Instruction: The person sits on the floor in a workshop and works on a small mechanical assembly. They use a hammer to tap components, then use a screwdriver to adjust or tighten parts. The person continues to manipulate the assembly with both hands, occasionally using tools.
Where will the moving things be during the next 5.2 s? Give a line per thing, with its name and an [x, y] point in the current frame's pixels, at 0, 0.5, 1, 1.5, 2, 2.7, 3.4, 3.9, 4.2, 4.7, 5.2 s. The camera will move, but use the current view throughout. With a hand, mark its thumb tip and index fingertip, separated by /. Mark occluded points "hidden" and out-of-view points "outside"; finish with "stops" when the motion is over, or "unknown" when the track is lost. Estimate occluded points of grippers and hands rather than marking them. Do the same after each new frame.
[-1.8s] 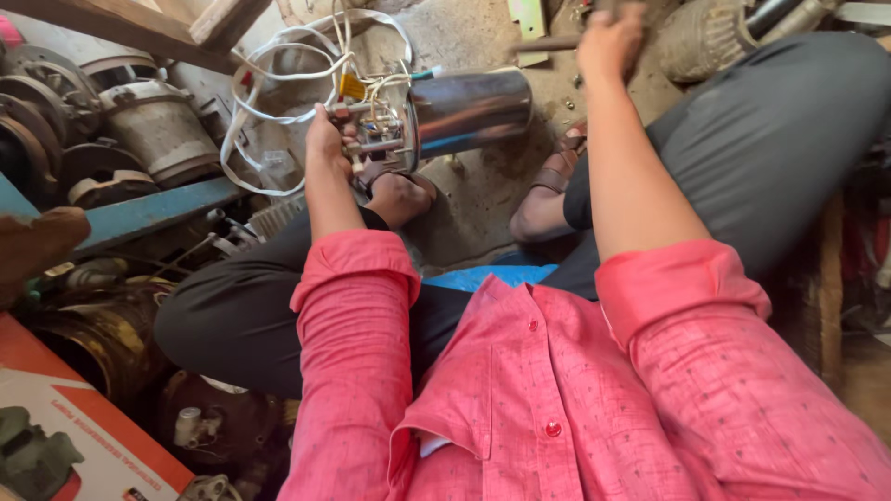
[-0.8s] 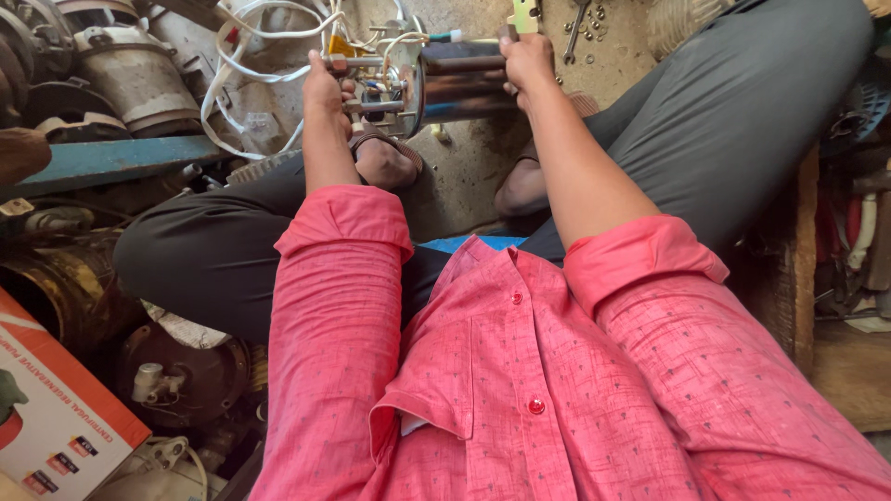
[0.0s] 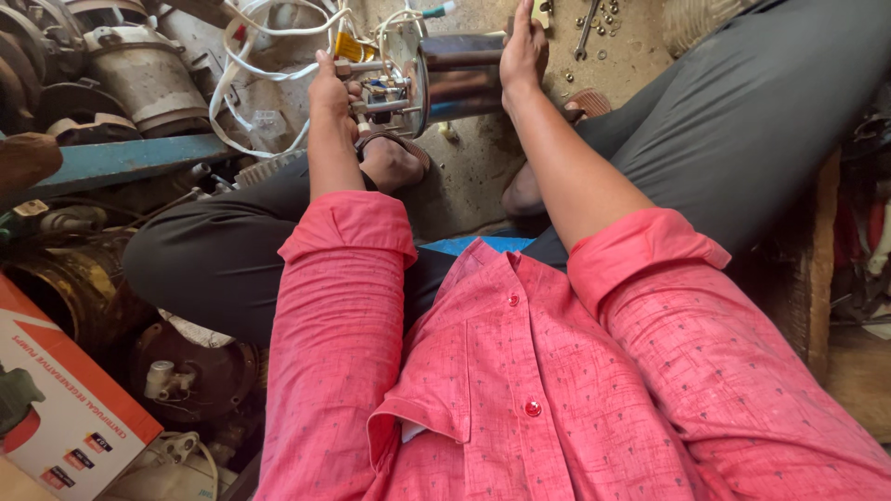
steel cylindrical tank assembly with pipes and wires: [437, 79] [436, 87] [440, 82] [451, 94] [452, 99] [462, 92] [460, 82] [469, 80] [431, 66] [449, 61] [444, 55]
rusty hammer-shaped T-handle socket wrench: [494, 57] [497, 50] [504, 51] [548, 72] [537, 70] stops
slim steel spanner: [588, 29] [588, 29] [588, 29] [588, 29] [588, 29] [532, 59] [474, 91] [509, 82] [486, 106] [465, 128] [472, 113]
left hand: [315, 36]/[353, 56] [316, 59]/[350, 77] [318, 39]/[346, 65] [332, 48]/[354, 77] [334, 47]/[354, 78] [348, 36]/[371, 65] [337, 22]/[369, 60] outside/[384, 38] outside/[382, 2] outside/[413, 1] [392, 5]/outside
right hand: outside/[503, 16] outside/[504, 12] outside/[519, 19] [608, 38]/[578, 78] [573, 40]/[597, 56] outside [491, 100]/[495, 104] [529, 79]/[524, 83] [504, 114]/[497, 116] [471, 144]/[473, 143] [481, 90]/[472, 103]

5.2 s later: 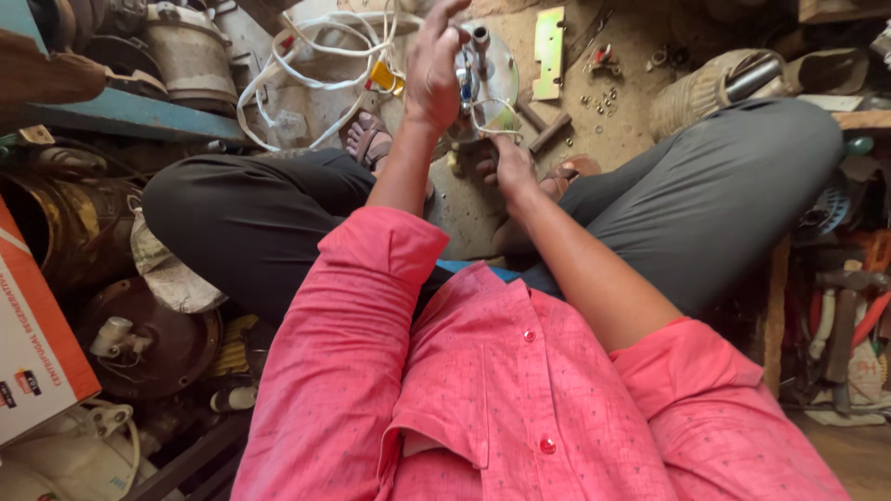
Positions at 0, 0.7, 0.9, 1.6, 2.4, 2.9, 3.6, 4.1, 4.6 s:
steel cylindrical tank assembly with pipes and wires: [477, 86] [470, 86] [461, 85] [477, 72] [477, 87] [480, 87] [480, 76] [488, 65] [493, 63]
rusty hammer-shaped T-handle socket wrench: [543, 128] [543, 128] [543, 128] [543, 128] [546, 125] [545, 130] [620, 9] [481, 97] [479, 93]
slim steel spanner: [482, 150] [473, 139] [469, 136] [477, 124] [462, 135] [463, 135] [468, 128] [472, 123] [478, 121]
left hand: [446, 33]/[462, 15] [464, 116]/[481, 138] [450, 117]/[462, 132] [459, 103]/[469, 109] [462, 126]/[465, 133] [464, 124]/[471, 131] [469, 101]/[476, 112] [476, 106]/[478, 116] [480, 104]/[482, 112]
right hand: [493, 132]/[482, 144] [485, 115]/[488, 128] [476, 125]/[476, 128] [484, 126]/[485, 135] [539, 112]/[606, 118] [537, 106]/[559, 125] outside [493, 58]/[506, 23] [487, 49]/[506, 20]

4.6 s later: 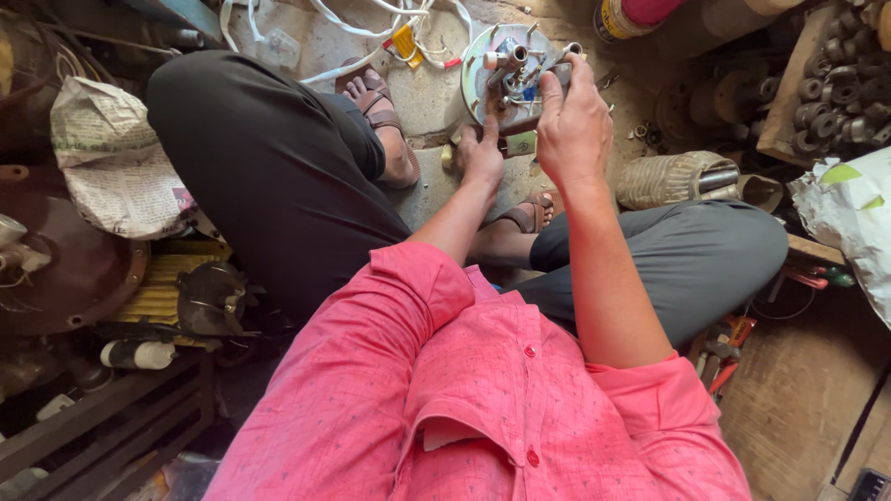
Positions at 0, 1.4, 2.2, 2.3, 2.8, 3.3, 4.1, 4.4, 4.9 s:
rusty hammer-shaped T-handle socket wrench: [540, 111] [519, 96] [526, 99] [557, 84] [533, 115] [520, 88] [526, 106] [527, 105] [539, 135]
left hand: [490, 116]/[483, 124] [494, 101]/[484, 118] [509, 112]/[498, 118] [510, 109]/[499, 117] [488, 89]/[483, 102] [497, 97]/[490, 108] [487, 88]/[482, 99] [493, 94]/[487, 102] [487, 89]/[481, 97]
right hand: [549, 74]/[571, 55] [514, 81]/[544, 55] [503, 101]/[532, 69] [525, 77]/[592, 50] [552, 131]/[538, 96] [514, 117]/[525, 66] [508, 135]/[522, 101] [527, 126]/[533, 73] [560, 127]/[556, 129]

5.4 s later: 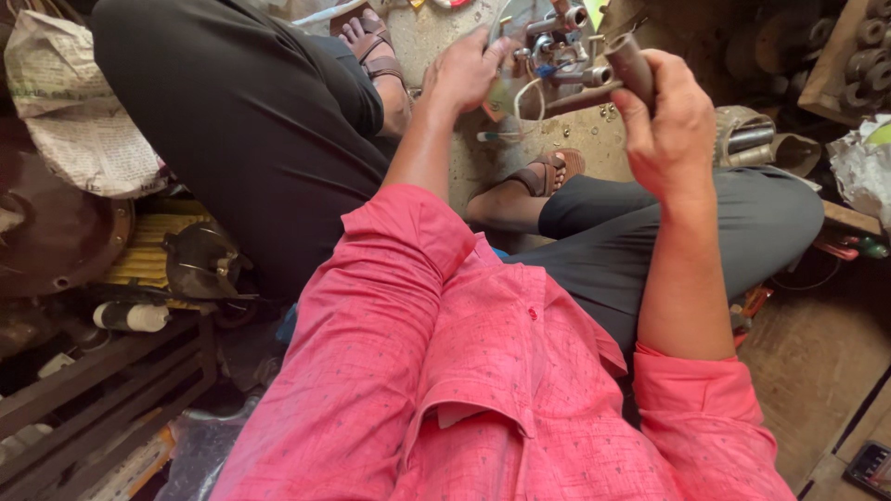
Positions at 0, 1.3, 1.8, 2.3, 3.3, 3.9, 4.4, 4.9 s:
steel cylindrical tank assembly with pipes and wires: [543, 58] [511, 33] [513, 10] outside [565, 0] stops
rusty hammer-shaped T-handle socket wrench: [613, 89] [549, 18] [531, 23] [515, 27] [507, 20] [509, 16] [496, 9] [493, 18]
slim steel spanner: hidden [425, 37] hidden hidden [469, 64] [457, 31] [467, 41] hidden
left hand: [503, 40]/[493, 35] outside/[479, 3] unknown
right hand: [616, 89]/[636, 64] [528, 5]/[550, 9] unknown

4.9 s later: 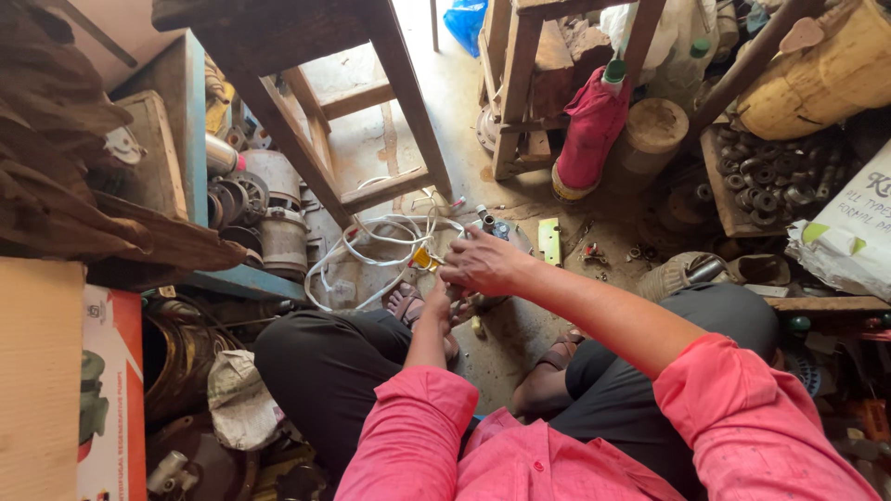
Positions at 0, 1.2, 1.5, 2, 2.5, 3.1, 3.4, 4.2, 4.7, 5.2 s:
rusty hammer-shaped T-handle socket wrench: [465, 271] [478, 255] [478, 251] [473, 264] [479, 266] [484, 274] [488, 280] [491, 260] [486, 256] [490, 247]
left hand: [440, 260]/[467, 275] [469, 263]/[475, 282] [474, 264]/[482, 287] [487, 277]/[487, 278] [481, 283]/[485, 284] [478, 261]/[486, 284] [475, 261]/[483, 283] [471, 258]/[477, 280] [463, 255]/[476, 277] [471, 256]/[480, 281]
right hand: [461, 292]/[454, 278] [487, 271]/[464, 253] [483, 274]/[469, 245] [470, 292]/[467, 254] [464, 290]/[478, 282] [510, 271]/[479, 266] [505, 281]/[490, 227] [474, 249]/[514, 227] [473, 261]/[480, 245] [481, 262]/[485, 240]

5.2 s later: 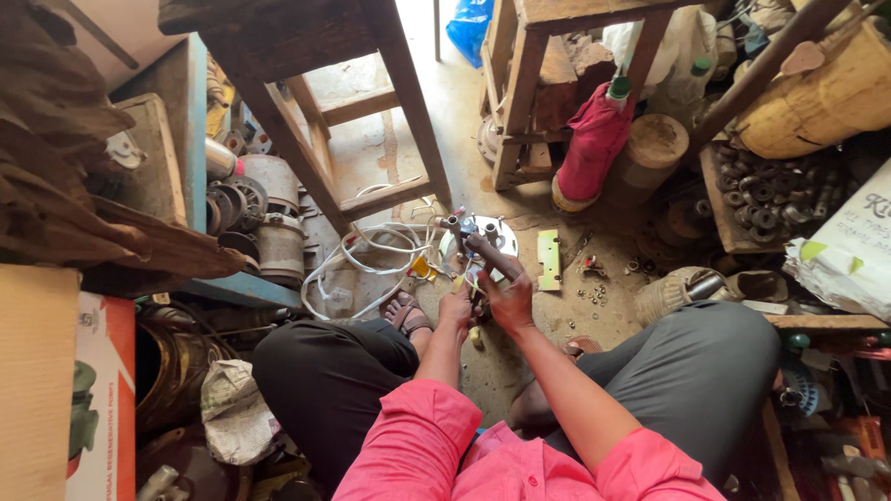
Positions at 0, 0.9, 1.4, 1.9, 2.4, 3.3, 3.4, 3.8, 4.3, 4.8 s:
steel cylindrical tank assembly with pipes and wires: [477, 250] [477, 250] [477, 250] [477, 250] [494, 265] [502, 263] [501, 263] [497, 264] [492, 285] [498, 281]
rusty hammer-shaped T-handle socket wrench: [491, 260] [495, 264] [569, 237] [531, 314] [515, 331] [515, 331] [515, 331] [515, 331] [515, 331] [521, 347]
slim steel spanner: hidden hidden [467, 294] [462, 292] [469, 292] [478, 329] [478, 332] [484, 359] stops
left hand: [470, 268]/[478, 293] [471, 269]/[479, 293] [473, 271]/[481, 294] [471, 272]/[472, 296] [486, 274]/[480, 285] [464, 304]/[477, 310] [455, 300]/[467, 302] [430, 292]/[430, 283] [493, 287]/[484, 254] [487, 258]/[460, 256]
right hand: [481, 274]/[487, 253] [486, 273]/[494, 258] [558, 234]/[554, 231] [547, 270]/[554, 279] [497, 283]/[528, 249] [491, 295]/[516, 254] [491, 294]/[519, 253] [496, 295]/[522, 251] [495, 308]/[488, 258] [506, 302]/[502, 304]

